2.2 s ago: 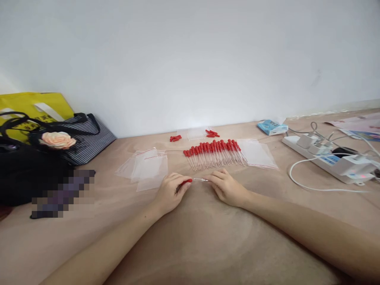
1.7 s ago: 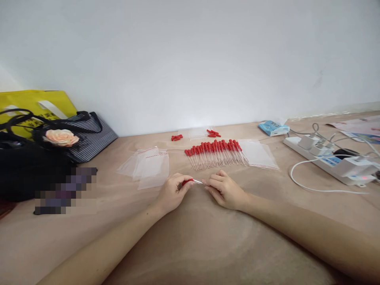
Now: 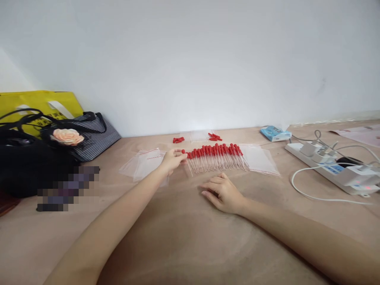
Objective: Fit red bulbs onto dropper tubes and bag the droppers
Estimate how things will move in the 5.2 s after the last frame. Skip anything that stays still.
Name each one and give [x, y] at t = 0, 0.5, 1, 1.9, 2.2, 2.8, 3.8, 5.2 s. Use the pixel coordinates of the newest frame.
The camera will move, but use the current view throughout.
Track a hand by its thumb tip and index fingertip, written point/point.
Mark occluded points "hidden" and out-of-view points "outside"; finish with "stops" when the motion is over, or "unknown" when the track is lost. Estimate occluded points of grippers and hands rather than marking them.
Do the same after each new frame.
glass dropper with red bulb: [186, 161] [193, 163] [190, 162] [190, 162] [190, 162] [190, 162] [191, 162] [173, 178]
clear zip bag: [153, 167] [153, 167] [153, 169] [184, 191] [202, 194] [209, 195] [206, 191] [206, 191]
left hand: [188, 156]/[185, 152] [194, 152]/[188, 147] [161, 184]/[163, 177] [170, 180]/[167, 176] [193, 188]/[188, 180] [204, 190]/[197, 173] [189, 155]/[186, 154] [164, 171]/[160, 171]
right hand: [205, 194]/[200, 190] [207, 192]/[203, 191] [207, 192]/[203, 193] [210, 189]/[206, 189] [211, 193]/[207, 186] [210, 213]/[200, 184] [212, 206]/[202, 178] [212, 206]/[203, 179]

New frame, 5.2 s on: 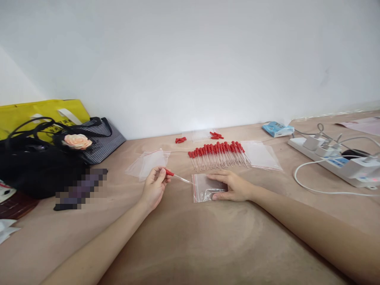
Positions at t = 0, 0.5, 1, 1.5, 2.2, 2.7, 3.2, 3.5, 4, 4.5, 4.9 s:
glass dropper with red bulb: [177, 177] [194, 185] [206, 189] [208, 188] [208, 187] [208, 187] [208, 187] [205, 189] stops
glass dropper with red bulb: hidden hidden hidden [193, 163] [190, 162] [173, 179] [194, 183] [203, 186] stops
glass dropper with red bulb: hidden hidden hidden hidden hidden [196, 161] [196, 161] [196, 161] [196, 161] [186, 160] [166, 176]
left hand: [167, 169]/[164, 170] [183, 181]/[182, 178] [194, 191]/[194, 184] [194, 187]/[191, 176] [188, 147]/[188, 148] [165, 168]/[161, 170] [188, 185]/[183, 181] [191, 185]/[187, 182] [188, 158]/[187, 157] [187, 147]/[182, 152] [155, 164]/[153, 167]

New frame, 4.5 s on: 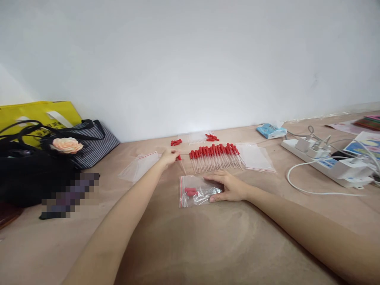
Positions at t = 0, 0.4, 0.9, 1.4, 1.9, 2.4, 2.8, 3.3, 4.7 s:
glass dropper with red bulb: [181, 164] [160, 181] [171, 183] [161, 186] [192, 187] [198, 188] stops
glass dropper with red bulb: hidden hidden hidden hidden hidden hidden hidden [193, 163] [163, 182]
left hand: [182, 150]/[178, 155] [149, 168]/[147, 171] [160, 177]/[156, 178] [148, 180]/[145, 182] [184, 189]/[181, 183] [185, 187]/[180, 189] [186, 199]/[187, 193] [188, 165]/[186, 165] [148, 177]/[150, 174]
right hand: [212, 204]/[202, 178] [212, 204]/[203, 179] [212, 204]/[203, 179] [212, 204]/[203, 179] [212, 205]/[201, 179] [222, 205]/[210, 177] [219, 204]/[208, 179] [215, 200]/[208, 181] [216, 201]/[207, 182]

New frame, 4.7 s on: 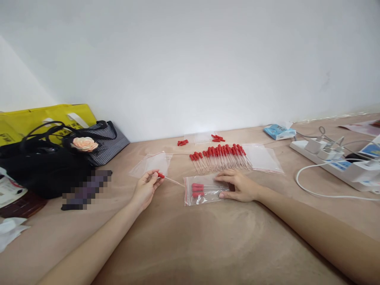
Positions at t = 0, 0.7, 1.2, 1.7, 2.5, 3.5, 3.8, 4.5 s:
glass dropper with red bulb: [170, 180] [193, 184] [199, 181] [204, 183] [204, 182] [204, 182] [204, 182] hidden
glass dropper with red bulb: [195, 164] [195, 164] [195, 164] [195, 164] [195, 163] [177, 179] [177, 182] [203, 183]
left hand: [157, 174]/[159, 171] [184, 185]/[180, 180] [190, 188]/[187, 179] [188, 192]/[189, 175] [190, 148]/[189, 146] [168, 171]/[166, 171] [168, 178]/[166, 179] [190, 187]/[186, 185]

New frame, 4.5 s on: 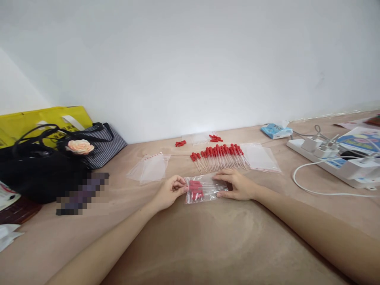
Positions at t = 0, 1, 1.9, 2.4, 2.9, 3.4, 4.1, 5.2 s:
clear zip bag: [207, 188] [206, 188] [203, 190] [183, 200] [169, 160] stops
clear zip bag: hidden hidden hidden [152, 169] [152, 169] [165, 168] [199, 165] [212, 187]
left hand: [188, 189]/[185, 187] [191, 198]/[191, 194] [199, 189]/[195, 179] [179, 198]/[175, 197] [167, 160]/[161, 161] unknown
right hand: [219, 198]/[212, 179] [220, 195]/[214, 180] [219, 197]/[211, 193] [219, 200]/[211, 193] [219, 200]/[211, 193] [218, 200]/[211, 192] [228, 164]/[223, 159] [221, 185]/[211, 180]

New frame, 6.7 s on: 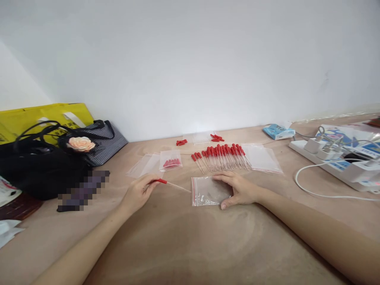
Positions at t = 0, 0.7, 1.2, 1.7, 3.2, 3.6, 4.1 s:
glass dropper with red bulb: [173, 184] [186, 185] [211, 191] [210, 182] stops
glass dropper with red bulb: [197, 163] [197, 163] [197, 163] [197, 163] [170, 183] [180, 181] [209, 186]
left hand: [159, 182]/[162, 181] [175, 189]/[176, 187] [198, 192]/[195, 186] [194, 183]/[192, 177] [158, 182]/[162, 182] [169, 182]/[172, 181] [197, 184]/[193, 177]

